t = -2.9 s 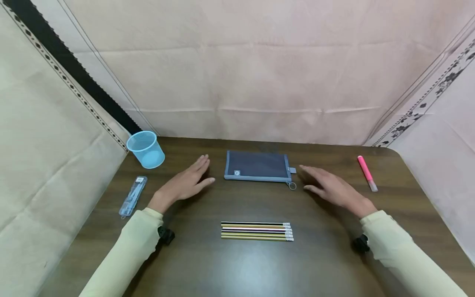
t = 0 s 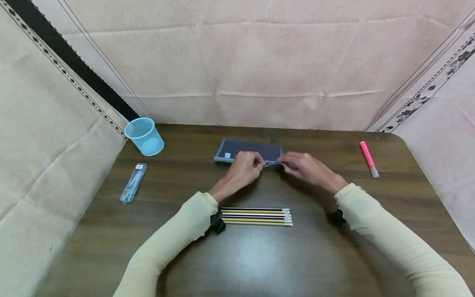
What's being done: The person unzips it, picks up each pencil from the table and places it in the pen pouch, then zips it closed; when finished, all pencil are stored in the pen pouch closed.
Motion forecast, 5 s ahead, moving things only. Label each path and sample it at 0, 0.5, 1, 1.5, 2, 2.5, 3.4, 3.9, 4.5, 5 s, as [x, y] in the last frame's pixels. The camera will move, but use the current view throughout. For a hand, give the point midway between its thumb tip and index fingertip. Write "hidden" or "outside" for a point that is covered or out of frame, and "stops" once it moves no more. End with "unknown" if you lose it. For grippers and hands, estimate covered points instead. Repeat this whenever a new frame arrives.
blue mesh pen pouch: [249, 152] [253, 153] [262, 149] [260, 151] [260, 153] [257, 156] [260, 154] stops
left hand: [262, 165] [245, 163] [222, 160] [221, 158] [247, 159] stops
right hand: [279, 165] [284, 164] [296, 161] [292, 159] [291, 161] [277, 172] [256, 208] [255, 207] [265, 206] [256, 204]

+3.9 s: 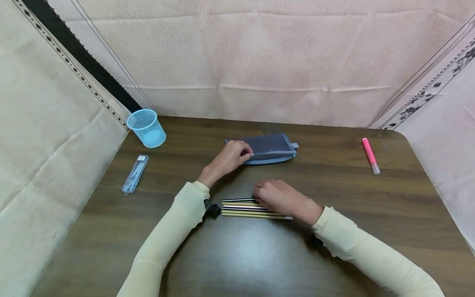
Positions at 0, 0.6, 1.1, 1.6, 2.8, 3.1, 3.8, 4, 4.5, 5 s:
black pencil: [254, 199] [260, 196] [256, 195] [258, 179] [264, 164] [262, 162] [265, 156] [262, 155] hidden hidden
right hand: [256, 201] [266, 200] [258, 198] [256, 179] [263, 164] [261, 162] [261, 156] [261, 155] [261, 153] [258, 152]

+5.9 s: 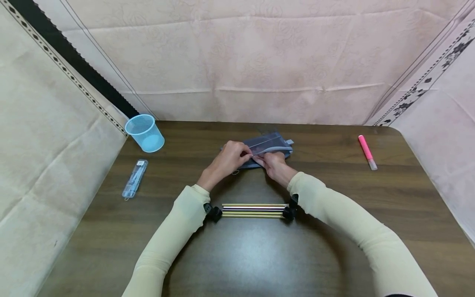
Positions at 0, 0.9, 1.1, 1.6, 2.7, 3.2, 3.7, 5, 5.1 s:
yellow pencil: [255, 205] [255, 205] [255, 205] [254, 205] [256, 196] [253, 196] [249, 197] [255, 175] [257, 174]
right hand: [256, 151] [252, 197] [253, 205] [253, 206] [258, 196] [252, 197] [248, 200] [258, 173] [260, 172]

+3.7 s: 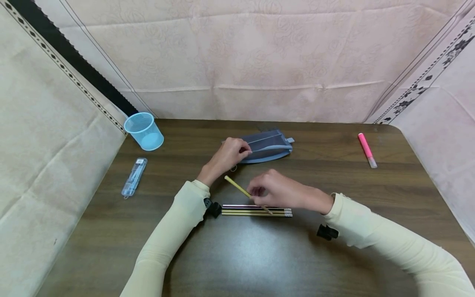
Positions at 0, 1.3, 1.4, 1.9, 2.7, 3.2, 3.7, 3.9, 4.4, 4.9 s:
yellow pencil: [249, 196] [255, 174] [257, 172] [262, 162] [258, 155] [256, 154] [255, 153] [254, 153] [254, 154] hidden
right hand: [248, 199] [258, 171] [259, 170] [264, 160] [263, 152] [262, 150] [261, 148] [260, 147] stops

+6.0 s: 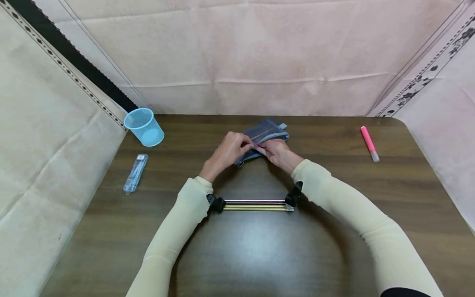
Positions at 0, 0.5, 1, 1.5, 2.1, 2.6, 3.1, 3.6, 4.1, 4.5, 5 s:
pink pencil: [258, 200] [258, 200] [258, 200] [255, 200] [256, 193] [261, 184] [258, 167] [259, 160] [261, 160] [262, 158] [262, 152]
right hand: [256, 141] [256, 152] [251, 197] [254, 201] [257, 195] [259, 187] [256, 170] [260, 159] [263, 157] [264, 155] [263, 149]

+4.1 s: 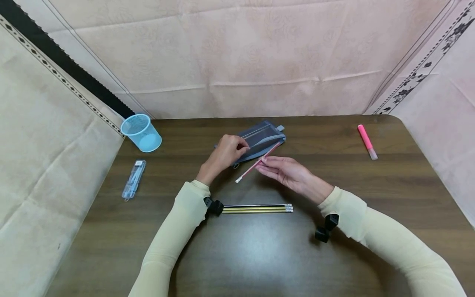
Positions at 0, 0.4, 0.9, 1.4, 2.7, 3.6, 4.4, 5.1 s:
pink pencil: [258, 162] [260, 160] [259, 154] [255, 152] [255, 133] stops
dark blue pencil: [258, 205] [258, 205] [258, 205] [258, 205] [258, 205] [253, 205] [255, 198] [252, 187]
right hand: [261, 159] [261, 157] [261, 151] [259, 144] [256, 155] [251, 203] [255, 199] [250, 189]

